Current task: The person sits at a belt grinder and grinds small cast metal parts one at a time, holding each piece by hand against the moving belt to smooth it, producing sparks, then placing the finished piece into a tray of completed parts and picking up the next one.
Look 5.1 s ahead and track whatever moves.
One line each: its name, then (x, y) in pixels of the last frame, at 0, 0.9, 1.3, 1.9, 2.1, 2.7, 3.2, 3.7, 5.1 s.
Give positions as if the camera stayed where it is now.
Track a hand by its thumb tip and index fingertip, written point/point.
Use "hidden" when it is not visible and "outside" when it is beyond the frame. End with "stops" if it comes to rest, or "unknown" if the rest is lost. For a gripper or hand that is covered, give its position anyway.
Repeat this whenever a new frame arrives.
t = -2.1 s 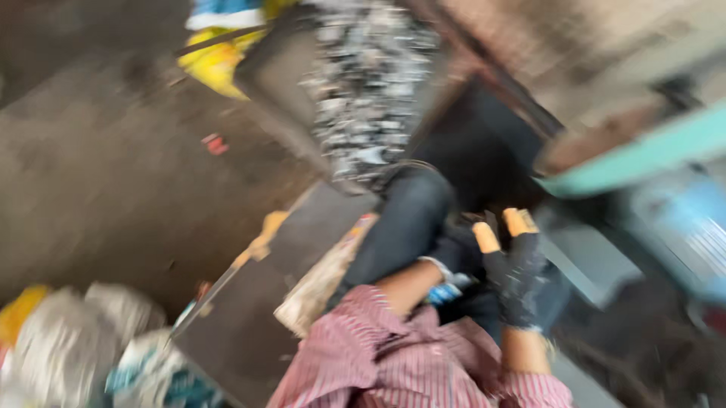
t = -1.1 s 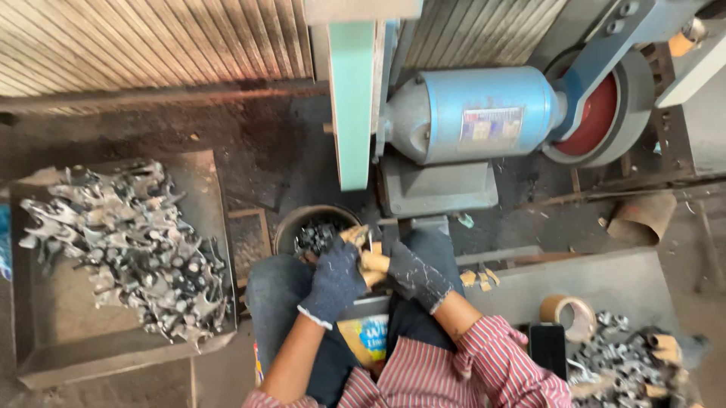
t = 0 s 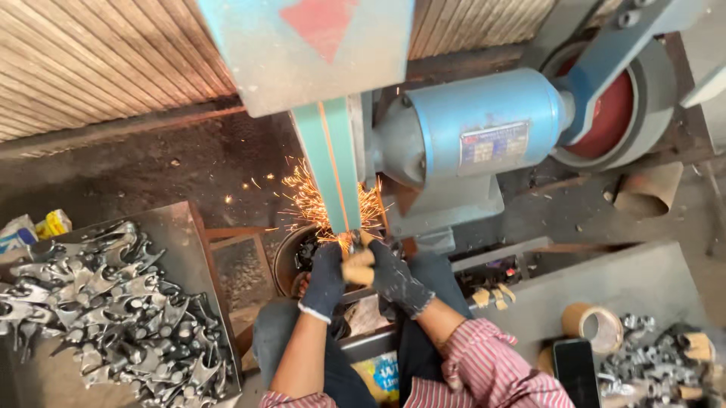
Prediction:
cast metal fork-shaped part: (355, 243) (373, 227) (374, 216) hidden hidden hidden hidden hidden hidden
cast metal fork-shaped part: hidden hidden hidden (185, 280) (311, 283) (335, 238) (353, 224) (375, 223) (364, 225)
left hand: (355, 248)/(362, 235) (378, 243)/(368, 231) (383, 230)/(375, 227) (208, 291)/(200, 287) (314, 300)/(307, 295) (339, 241)/(342, 240) (351, 228)/(351, 225) (374, 235)/(372, 224) (357, 238)/(365, 233)
right hand: (350, 273)/(350, 244) (385, 225)/(379, 222) (383, 207)/(374, 211) (324, 322)/(321, 291) (330, 304)/(325, 291) (340, 227)/(332, 230) (362, 225)/(355, 223) (388, 230)/(382, 217) (359, 232)/(355, 231)

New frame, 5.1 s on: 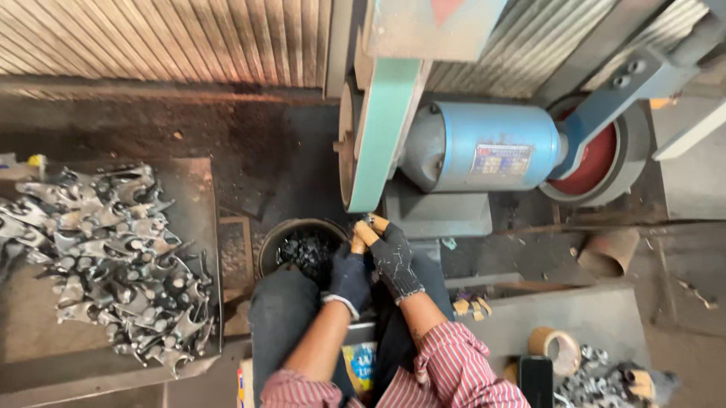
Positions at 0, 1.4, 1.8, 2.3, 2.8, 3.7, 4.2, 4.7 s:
cast metal fork-shaped part: (368, 220) (366, 239) (358, 230) (357, 259) (370, 252) (357, 232) (374, 223) (366, 226)
left hand: (358, 231)/(365, 229) (368, 253)/(366, 234) (362, 240)/(368, 228) (353, 285)/(353, 246) (379, 276)/(376, 245) (356, 248)/(354, 233) (377, 237)/(370, 225) (303, 235)/(303, 225)
right hand: (362, 225)/(357, 224) (367, 252)/(364, 239) (357, 254)/(352, 223) (355, 277)/(354, 250) (367, 282)/(358, 247) (362, 235)/(354, 239) (382, 223)/(375, 223) (384, 225)/(384, 217)

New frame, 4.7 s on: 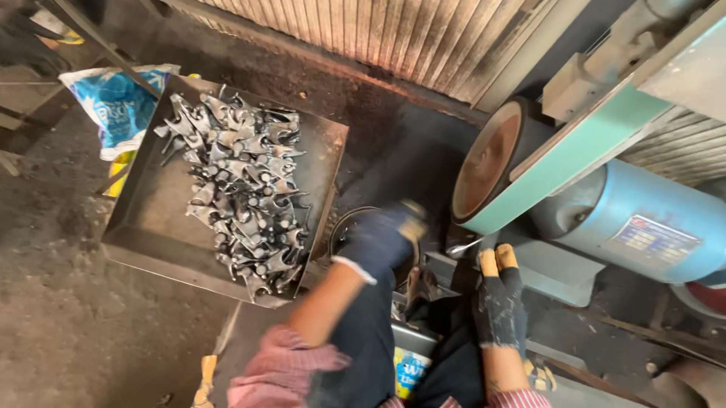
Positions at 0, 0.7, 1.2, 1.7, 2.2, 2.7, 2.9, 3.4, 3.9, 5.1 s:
cast metal fork-shaped part: hidden (411, 273) (437, 233) (457, 236) (470, 243) (459, 255) (450, 232) (451, 238) (462, 237) (476, 247)
left hand: (403, 230)/(405, 220) (417, 286)/(414, 278) (438, 238)/(439, 231) (457, 237)/(454, 235) (469, 242)/(462, 238) (454, 272)/(455, 260) (446, 242)/(444, 232) (451, 243)/(437, 240) (451, 244)/(461, 243) (473, 245)/(467, 241)
right hand: (485, 253)/(485, 244) (425, 282)/(426, 264) (449, 228)/(435, 224) (465, 241)/(461, 237) (479, 248)/(467, 241) (459, 262)/(474, 247) (452, 237)/(453, 230) (465, 234)/(449, 228) (457, 238)/(452, 239) (483, 249)/(475, 240)

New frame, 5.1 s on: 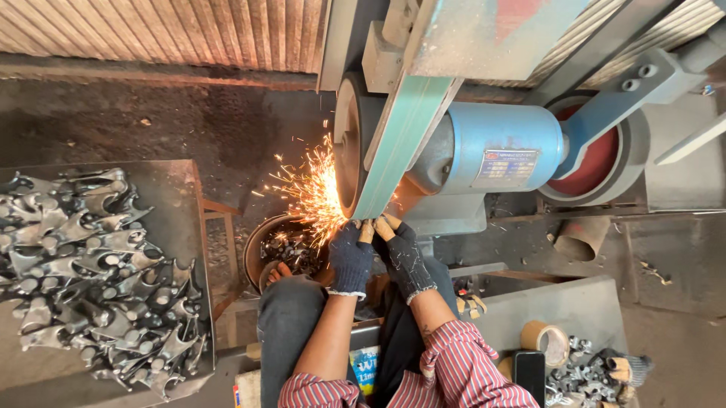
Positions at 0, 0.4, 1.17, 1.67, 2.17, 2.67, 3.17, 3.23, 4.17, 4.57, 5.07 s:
cast metal fork-shaped part: (373, 221) (371, 228) (360, 251) (353, 265) (352, 229) (353, 233) (374, 301) (376, 304) (354, 235) (356, 231) (372, 222)
left hand: (369, 221)/(364, 219) (370, 243)/(367, 236) (343, 270)/(337, 261) (360, 287)/(355, 273) (350, 226)/(359, 217) (360, 250)/(362, 236) (389, 326)/(371, 278) (387, 330)/(367, 277) (358, 248)/(363, 233) (355, 245)/(348, 236) (367, 231)/(362, 226)
right hand: (380, 221)/(371, 214) (380, 245)/(380, 231) unknown

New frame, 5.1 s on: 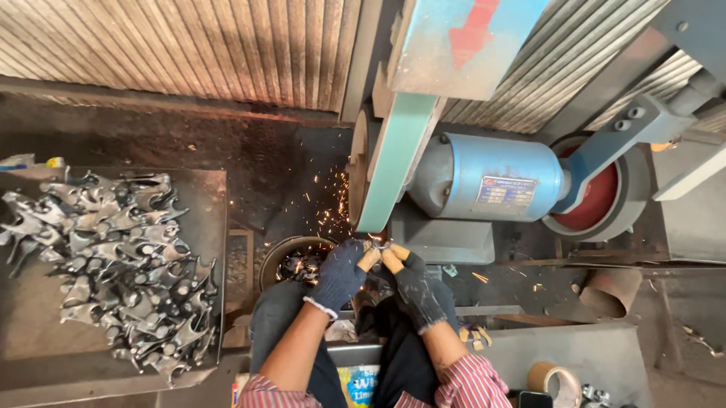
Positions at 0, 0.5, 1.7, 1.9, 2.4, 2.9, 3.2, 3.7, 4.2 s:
cast metal fork-shaped part: hidden hidden (348, 303) (355, 291) (341, 250) (362, 241) (384, 240) (367, 245) (361, 244)
left hand: (374, 251)/(371, 248) (386, 258)/(389, 250) (362, 323)/(343, 293) (355, 302)/(346, 292) (345, 253)/(346, 249) (358, 241)/(357, 241) (382, 245)/(380, 239) (360, 264)/(360, 251) (364, 250)/(357, 247)
right hand: (383, 252)/(375, 249) (387, 245)/(381, 246) (359, 292)/(351, 282) (366, 286)/(355, 289) (357, 244)/(348, 242) (370, 240)/(364, 235) (395, 241)/(389, 235) (363, 253)/(360, 245) (364, 240)/(355, 243)

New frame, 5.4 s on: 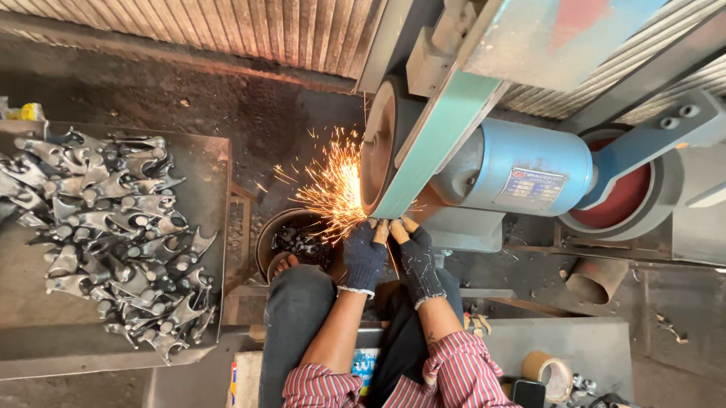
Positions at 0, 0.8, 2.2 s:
cast metal fork-shaped part: (388, 221) (377, 246) (382, 269)
left hand: (385, 220)/(382, 217) (381, 273)/(381, 245) (385, 303)/(384, 256)
right hand: (395, 222)/(388, 215) (379, 282)/(386, 235) (393, 298)/(375, 259)

